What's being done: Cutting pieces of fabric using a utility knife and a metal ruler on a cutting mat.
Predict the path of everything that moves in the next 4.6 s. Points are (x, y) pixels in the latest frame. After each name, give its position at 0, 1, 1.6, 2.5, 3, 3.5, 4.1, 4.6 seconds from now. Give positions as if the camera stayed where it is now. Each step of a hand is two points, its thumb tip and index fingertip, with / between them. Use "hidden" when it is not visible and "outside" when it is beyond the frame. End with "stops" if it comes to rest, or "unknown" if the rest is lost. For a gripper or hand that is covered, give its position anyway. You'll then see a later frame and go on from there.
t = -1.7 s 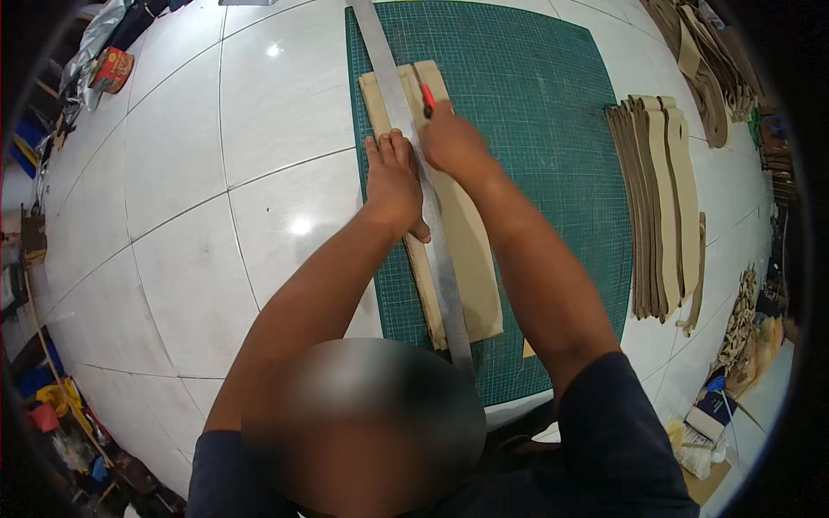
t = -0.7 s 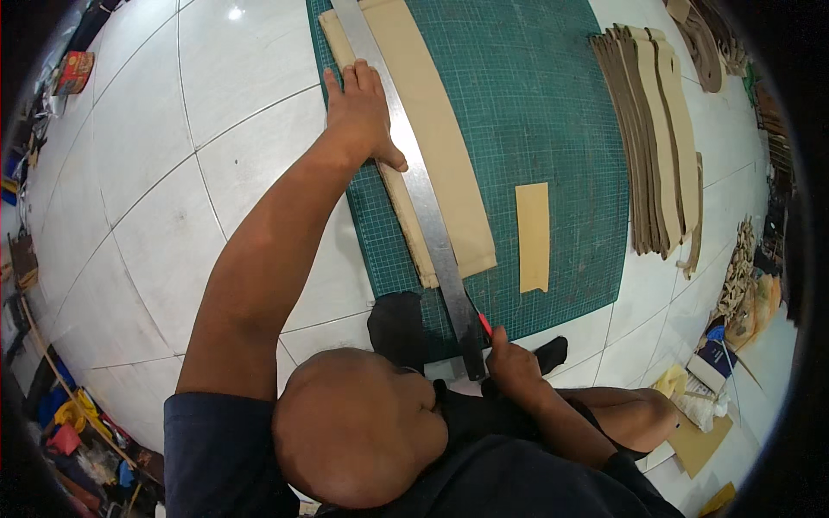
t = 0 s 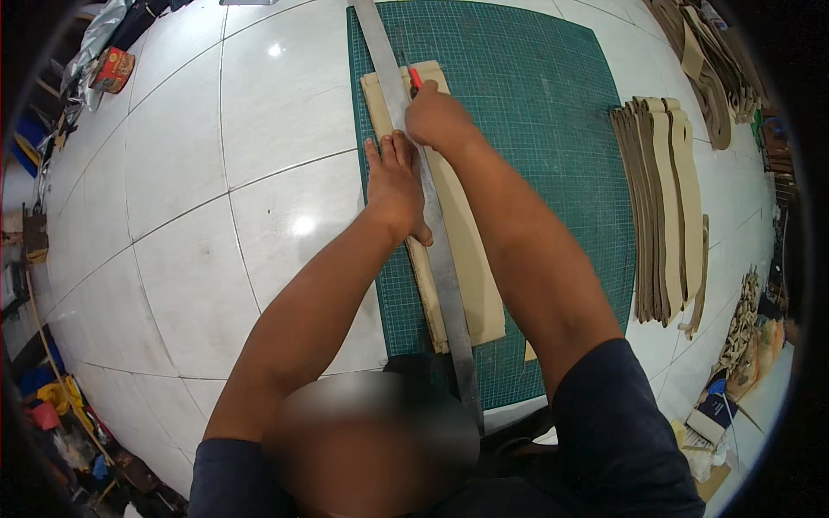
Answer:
red utility knife: (416, 79) (504, 388) (410, 77) (497, 396) (431, 100) (410, 76) (491, 395) (446, 122)
long metal ruler: (431, 207) (443, 249) (429, 205) (443, 252) (430, 209) (434, 207) (441, 252) (430, 210)
right hand: (417, 112)/(430, 101) (508, 412)/(516, 401) (409, 111)/(426, 100) (507, 416)/(513, 404) (437, 132)/(450, 121) (421, 119)/(424, 117) (502, 415)/(507, 405) (450, 158)/(463, 146)

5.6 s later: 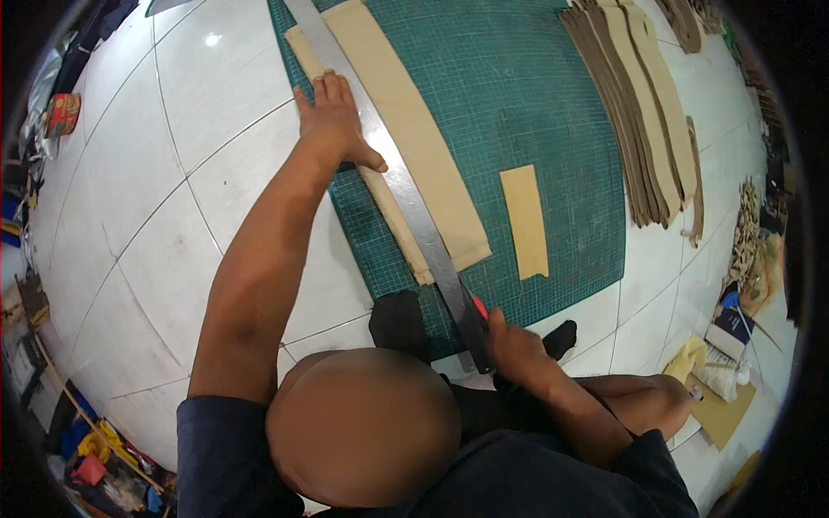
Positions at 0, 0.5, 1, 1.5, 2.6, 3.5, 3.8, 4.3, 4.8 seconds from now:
red utility knife: (479, 308) (483, 170) (479, 164) (589, 184) (636, 206) (569, 184) (608, 192) (676, 297) (624, 325)
long metal ruler: (396, 175) (393, 172) (386, 156) (373, 127) (373, 127) (464, 65) (502, 62) (540, 138) (540, 138)
folded tan fabric piece: (417, 136) (417, 131) (415, 127) (508, 180) (654, 106) stops
narrow folded tan fabric piece: (383, 201) (383, 201) (383, 201) (383, 201) (383, 201) (383, 201) (371, 155) (382, 154) (378, 123)
left hand: (375, 168)/(339, 77) (374, 170)/(339, 78) (373, 170)/(335, 78) (429, 131)/(439, 152) (500, 16)/outside (343, 198)/(309, 178) (379, 152)/(336, 144) (350, 132)/(340, 125) (351, 51)/(324, 43)
right hand: (494, 331)/(498, 320) (457, 197)/(478, 188) (451, 200)/(470, 181) (544, 232)/(540, 192) (610, 223)/(619, 223) (547, 216)/(566, 198) (588, 214)/(606, 207) (654, 304)/(664, 297) (612, 323)/(613, 331)

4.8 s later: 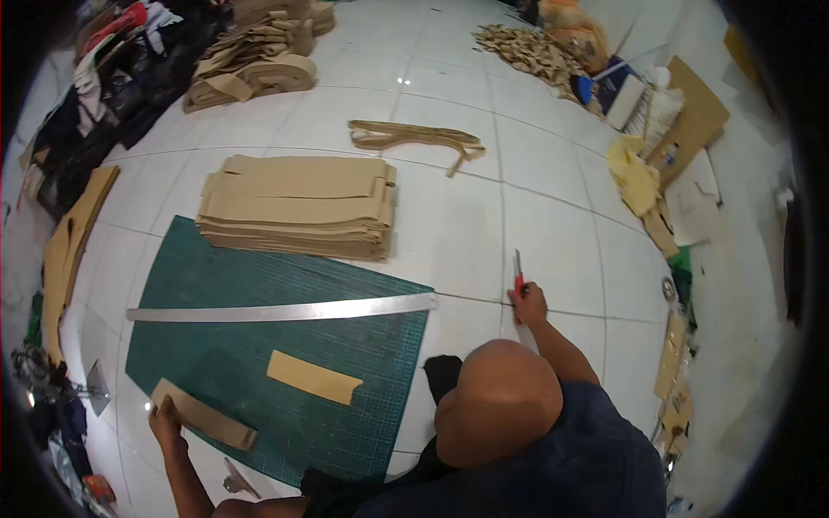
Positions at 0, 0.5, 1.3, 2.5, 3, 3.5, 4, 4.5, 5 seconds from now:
long metal ruler: (282, 312) (282, 312) (291, 308) (347, 184) stops
narrow folded tan fabric piece: (201, 417) (320, 243) hidden hidden hidden hidden hidden hidden hidden
folded thin tan fabric strip: hidden hidden hidden (417, 143) (411, 147) (448, 160) stops
long thin tan fabric strip: hidden hidden hidden (413, 130) (413, 130) (413, 130) (417, 129) (474, 61) (390, 84)
left hand: (174, 393)/(170, 394) (294, 300)/(255, 249) (367, 310)/(350, 300) (231, 364)/(217, 356) (237, 276)/(233, 271) (300, 154)/(298, 151) (373, 160)/(362, 153) (464, 78)/(455, 70) outside/(341, 1)
right hand: (514, 294)/(528, 292) (418, 316)/(419, 221) (518, 80)/(526, 70) (411, 186)/(416, 200) (465, 175)/(466, 172) (510, 172)/(514, 170) (469, 148)/(470, 150) (492, 65)/(486, 69) (467, 162)/(464, 154)

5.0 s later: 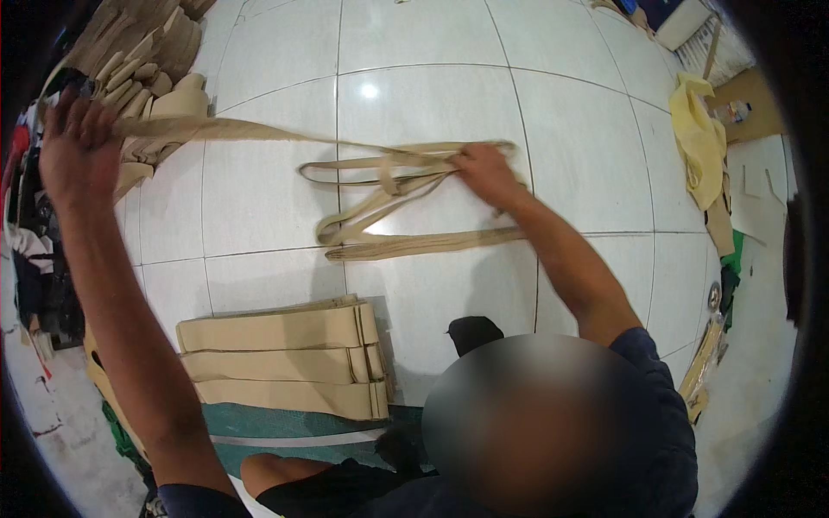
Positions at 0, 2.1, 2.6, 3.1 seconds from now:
long thin tan fabric strip: (278, 133) hidden (73, 280) (177, 75)

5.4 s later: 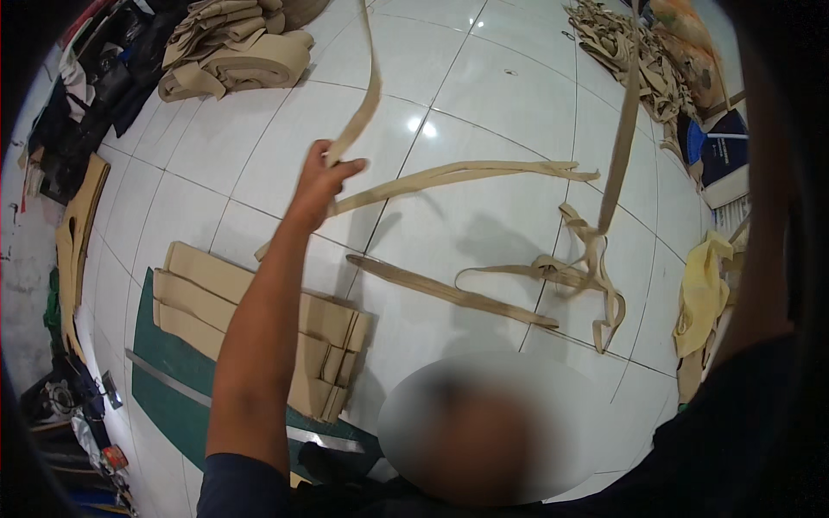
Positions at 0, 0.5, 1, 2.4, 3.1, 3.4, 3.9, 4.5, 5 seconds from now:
folded thin tan fabric strip: (451, 293) (451, 293) (451, 293) (451, 293) (439, 285) (574, 281) (565, 283) stops
long thin tan fabric strip: (434, 176) (434, 176) (434, 176) (433, 181) (418, 224) stops
long thin tan fabric strip: (365, 110) (437, 112) outside (390, 130) stops
tangled thin tan fabric strip: (557, 272) (557, 272) (557, 272) (557, 272) (545, 276) (622, 298) (616, 305) stops
thick stack of tan fabric panels: (311, 311) (311, 311) (311, 311) (311, 311) (311, 311) (311, 311) (260, 297) (249, 297) (242, 310)
left hand: (366, 162)/(346, 149) (432, 169)/(437, 167) (167, 134)/(173, 134) (279, 237)/(277, 217) (223, 234)/(213, 217) (154, 338)/(154, 341) (257, 366)/(273, 366) (272, 370)/(286, 363) (270, 372)/(258, 376)

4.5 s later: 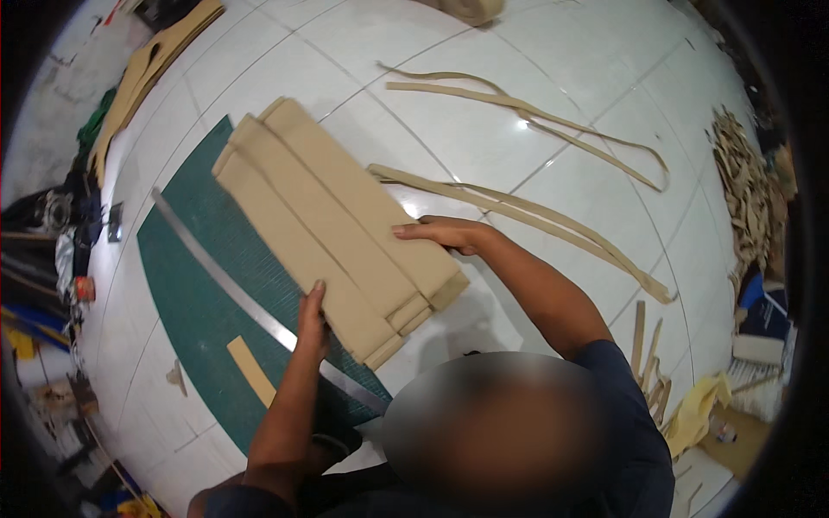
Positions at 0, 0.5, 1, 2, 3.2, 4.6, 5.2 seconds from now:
long thin tan fabric strip: (538, 216) (538, 216) (538, 216) (538, 216) (522, 217) (518, 211) (518, 211)
thick stack of tan fabric panels: (363, 197) (346, 205) (370, 198) (693, 63) (598, 206) (610, 200) (610, 200)
stack of tan fabric panels: (328, 227) (328, 227) (328, 227) (328, 227) (328, 227) (374, 220) (455, 287)
left hand: (315, 284)/(326, 282) (315, 285)/(293, 282) unknown
right hand: (393, 238)/(404, 245) (389, 239)/(409, 237) (410, 208)/(406, 210) (754, 116)/(713, 94) (603, 247)/(590, 248) (419, 241)/(407, 256) (541, 369)/(525, 308)

